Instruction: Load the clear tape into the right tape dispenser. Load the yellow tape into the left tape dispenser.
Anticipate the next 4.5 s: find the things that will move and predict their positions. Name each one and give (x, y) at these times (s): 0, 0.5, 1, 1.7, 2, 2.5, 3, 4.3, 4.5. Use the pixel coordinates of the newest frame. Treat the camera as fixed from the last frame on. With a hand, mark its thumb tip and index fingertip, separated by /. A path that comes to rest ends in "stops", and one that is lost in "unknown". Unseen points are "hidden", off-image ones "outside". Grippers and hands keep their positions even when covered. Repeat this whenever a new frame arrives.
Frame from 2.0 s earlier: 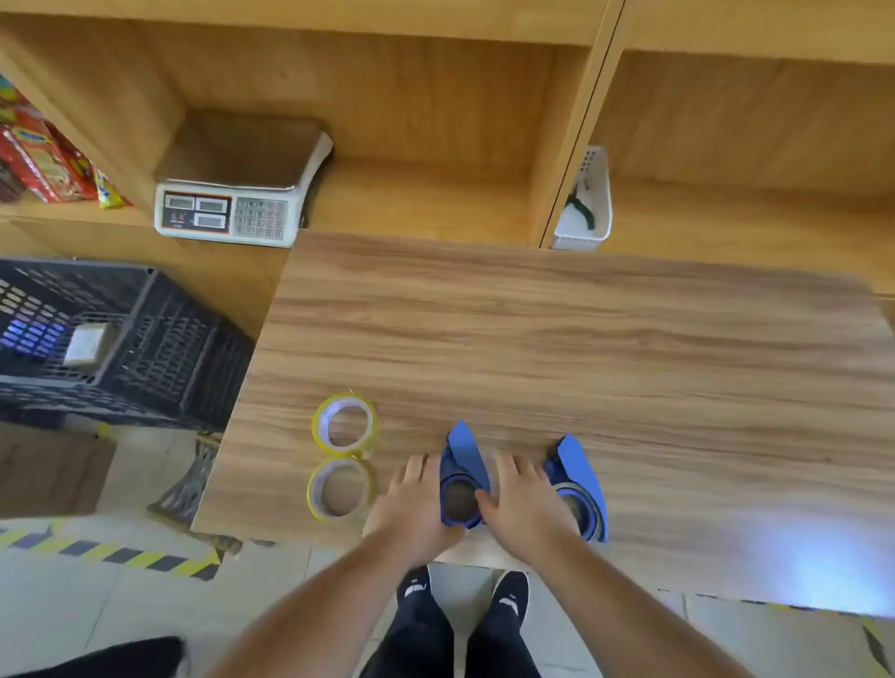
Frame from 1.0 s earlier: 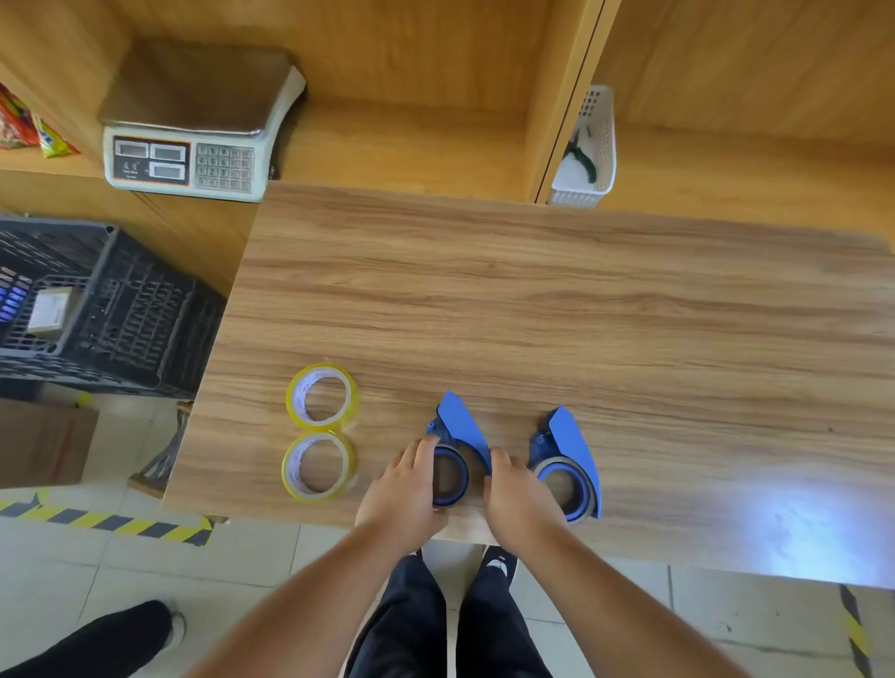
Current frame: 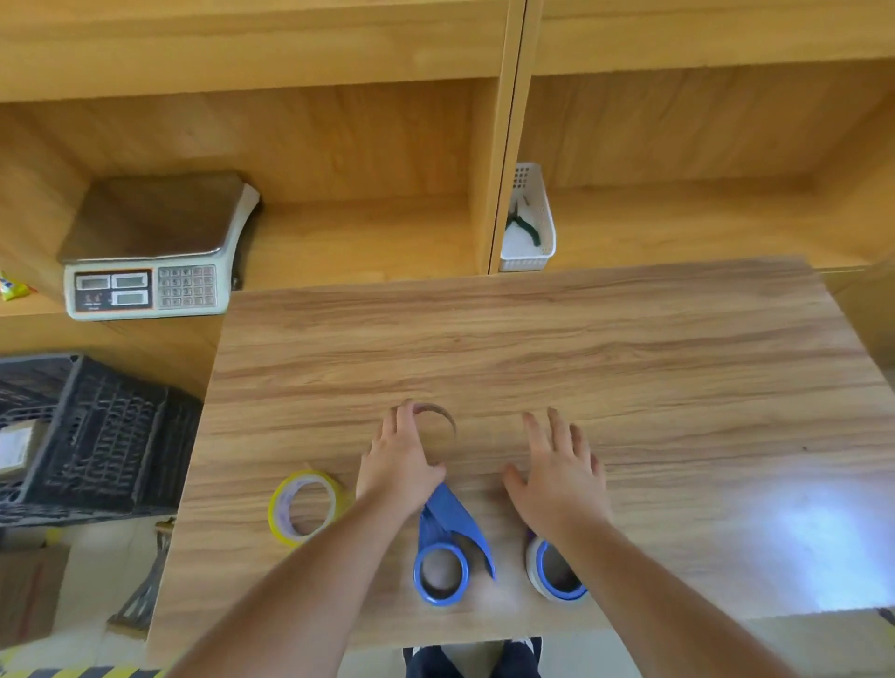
blue tape dispenser: (559, 573) (559, 573) (559, 573) (570, 538) (573, 539) (574, 532) (570, 539) stops
thin white-cored clear tape roll: (557, 570) (557, 570) (557, 570) (564, 565) (561, 571) (572, 575) (557, 433) (549, 418) (549, 418)
left hand: (445, 463)/(412, 400) (451, 448)/(423, 390) (567, 543)/(515, 458) (585, 595)/(543, 521) (578, 603)/(545, 522) (593, 616)/(555, 529) (579, 459)/(539, 396) (437, 484)/(384, 421) (354, 509)/(272, 480)
right hand: (510, 460)/(529, 410) (531, 459)/(553, 417) (583, 509)/(594, 466) (614, 569)/(601, 541) (629, 564)/(617, 546) (628, 545)/(627, 512) (619, 460)/(636, 417) (484, 483)/(505, 430) (444, 508)/(468, 453)

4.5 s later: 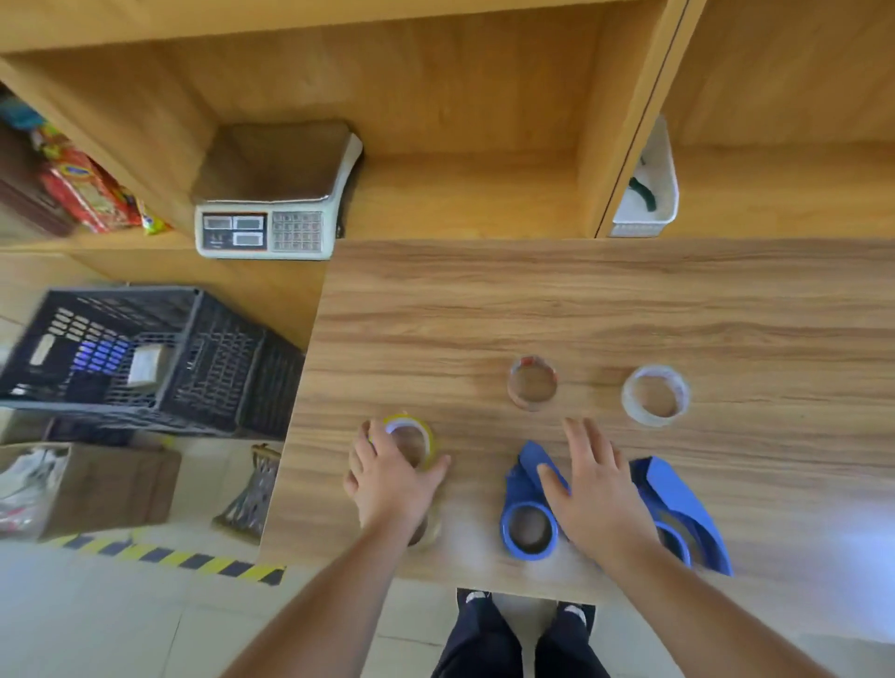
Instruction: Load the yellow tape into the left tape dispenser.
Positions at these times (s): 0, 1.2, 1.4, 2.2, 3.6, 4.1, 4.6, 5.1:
yellow tape roll: (407, 443) (496, 511) (528, 532) (536, 528) hidden (545, 535) stops
yellow tape roll: (424, 528) (424, 528) (424, 528) (424, 528) (410, 511) (560, 513) (653, 544) (646, 544)
left hand: (450, 456)/(375, 418) (539, 547)/(465, 471) (576, 571)/(498, 496) (585, 541)/(495, 506) (425, 552)/(384, 475) (607, 566)/(533, 472) (717, 597)/(633, 510) (722, 584)/(630, 522)
right hand: (544, 467)/(571, 417) (571, 508)/(574, 470) (590, 515)/(586, 479) (603, 513)/(597, 478) (463, 509)/(480, 461) (626, 507)/(643, 459) (731, 539)/(733, 499) (729, 546)/(732, 510)

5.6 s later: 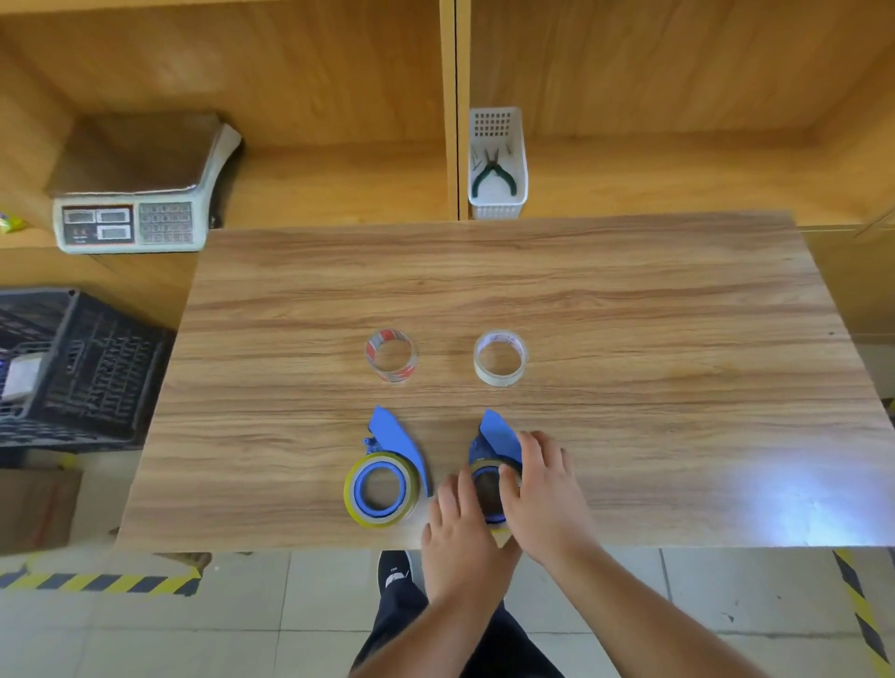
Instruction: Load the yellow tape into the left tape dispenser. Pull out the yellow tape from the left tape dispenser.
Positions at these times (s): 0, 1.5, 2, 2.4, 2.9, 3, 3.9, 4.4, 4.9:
blue tape dispenser: (389, 461) (366, 452) (293, 395) (217, 384) (177, 438) (154, 449) (108, 455) (161, 407) (129, 419)
blue tape dispenser: (494, 459) (450, 479) stops
yellow tape roll: (380, 488) (356, 485) (274, 448) (190, 460) (170, 554) (151, 564) (186, 550) (192, 514) (149, 549)
left hand: (523, 524)/(468, 467) (339, 478)/(336, 456) (235, 435)/(233, 410) (50, 474)/(67, 406) (9, 515)/(4, 526) outside (72, 393)/(87, 402) (74, 313)/(79, 323) (14, 247)/(15, 268)
right hand: (506, 467)/(518, 434) (372, 481)/(388, 450) (298, 441)/(301, 407) (194, 472)/(218, 438) (159, 574)/(165, 516) (152, 572)/(114, 521) (149, 511)/(68, 527) (208, 488)/(112, 513) (170, 543)/(108, 521)

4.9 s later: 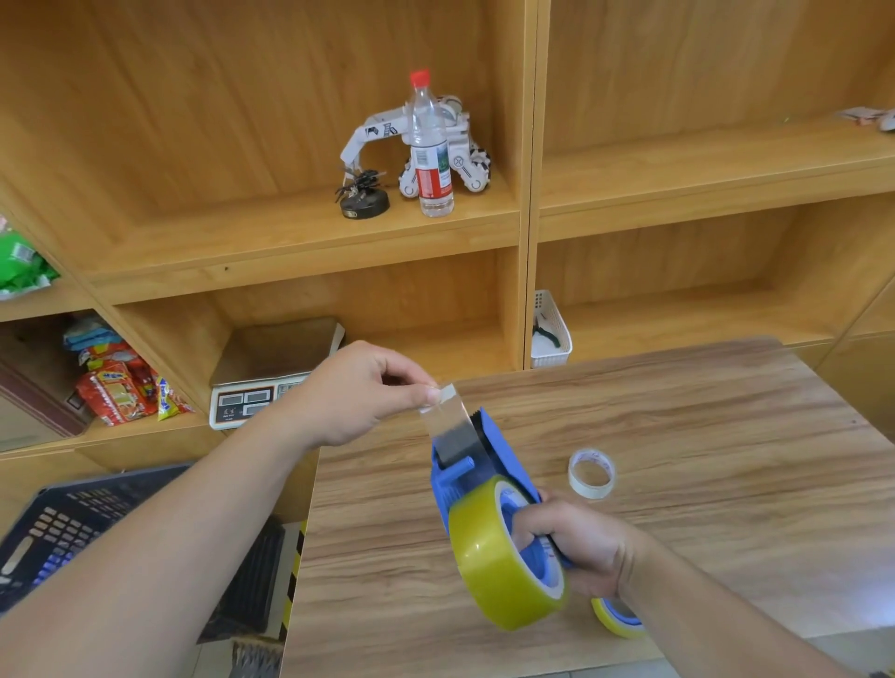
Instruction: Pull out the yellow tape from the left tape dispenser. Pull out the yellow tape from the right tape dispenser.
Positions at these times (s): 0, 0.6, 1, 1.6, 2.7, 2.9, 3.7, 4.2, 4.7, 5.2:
blue tape dispenser: (480, 478) (481, 481) (485, 510) (488, 505) (499, 594) (496, 600) stops
blue tape dispenser: (620, 612) (620, 612) (620, 612) (620, 612) (620, 612) (620, 612) (620, 612) (642, 489) (650, 497) (693, 438)
yellow tape roll: (506, 554) (523, 565) (536, 592) (512, 585) (498, 625) stops
yellow tape roll: (618, 614) (618, 614) (618, 614) (618, 614) (618, 614) (618, 614) (618, 614) (620, 611) (617, 614) (630, 555)
left hand: (441, 392)/(439, 402) (451, 404)/(450, 416) (467, 472)/(483, 477) (462, 463)/(467, 457) (479, 616)/(475, 604) (476, 616)/(476, 610) (471, 599)/(462, 585) (613, 580)/(587, 569) (616, 591)/(604, 583) (619, 523)/(606, 521)
right hand: (515, 550)/(477, 541) (526, 558)/(489, 544) (542, 583)/(520, 576) (520, 579)/(487, 560) (512, 609)/(508, 590) (504, 607)/(504, 594) (518, 593)/(526, 569) (642, 565)/(656, 528) (638, 591)/(641, 555) (655, 542)/(642, 518)

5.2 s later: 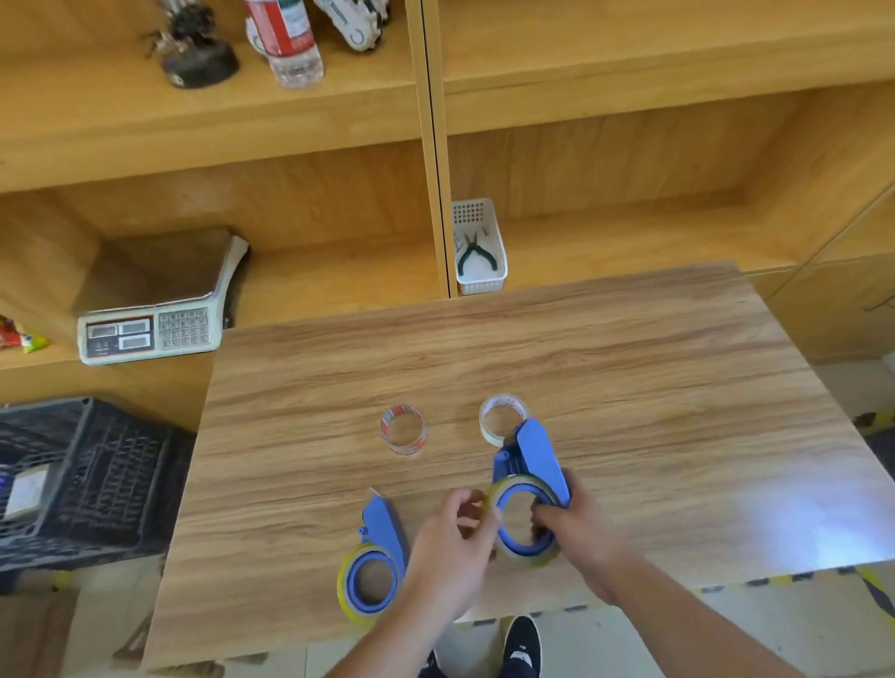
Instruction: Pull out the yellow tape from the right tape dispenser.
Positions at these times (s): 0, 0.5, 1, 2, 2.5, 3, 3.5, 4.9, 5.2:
blue tape dispenser: (529, 482) (503, 434) (465, 473) (449, 533) (453, 536) (423, 603) (417, 562) (423, 536) (420, 557)
yellow tape roll: (523, 517) (503, 473) (493, 515) (476, 558) (476, 567) (484, 585) (482, 580) (472, 589) (480, 606)
left hand: (497, 504)/(486, 498) (470, 505)/(445, 448) (448, 533)/(451, 510) (396, 576)/(453, 577) (429, 578)/(449, 567) (449, 535)/(450, 541) (474, 495)/(475, 504) (406, 451)/(416, 459) (398, 488)/(418, 500)
right hand: (538, 520)/(530, 492) (512, 503)/(484, 479) (500, 560)/(447, 527) (477, 612)/(427, 580) (483, 619)/(428, 590) (464, 633)/(432, 653) (445, 600)/(410, 606) (472, 628)/(440, 596) (473, 636)/(436, 614)

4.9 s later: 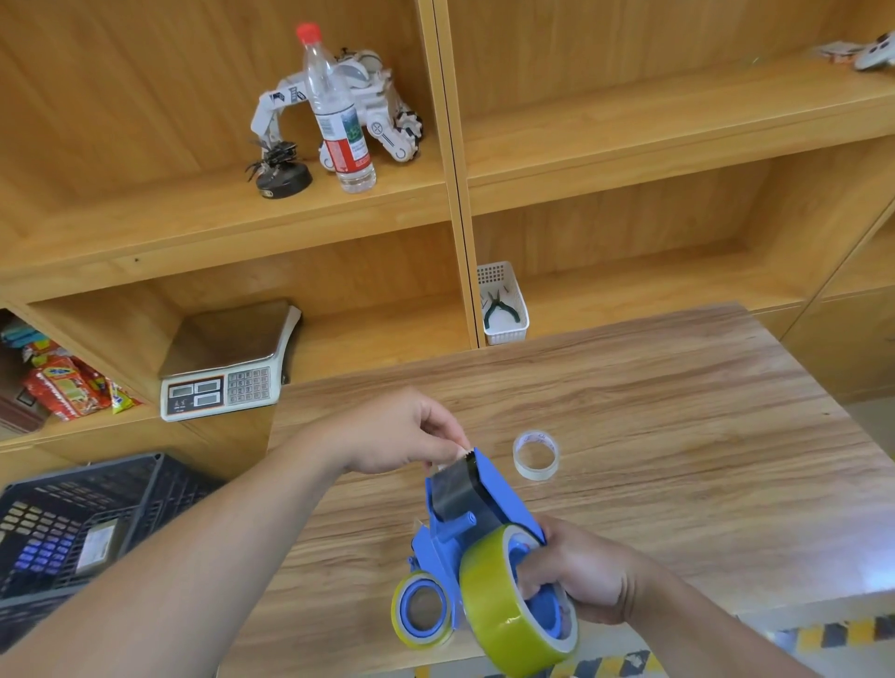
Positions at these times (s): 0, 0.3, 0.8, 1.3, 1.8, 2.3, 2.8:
blue tape dispenser: (475, 521) (475, 536) (481, 522) (522, 522) (530, 571) (524, 574) (524, 576)
yellow tape roll: (517, 600) (526, 612) (519, 600) (522, 569) (531, 611) (526, 608) (525, 607)
left hand: (458, 454)/(466, 460) (452, 486)/(470, 494) (476, 462)/(479, 465) (461, 515)/(468, 527) (512, 598)/(505, 591) (506, 592)/(503, 587) (498, 586)/(498, 579)
right hand: (520, 598)/(491, 582) (521, 604)/(489, 591) (521, 597)/(487, 578) (543, 573)/(521, 544) (542, 604)/(540, 574) (534, 598)/(534, 568) (540, 594)/(539, 561)

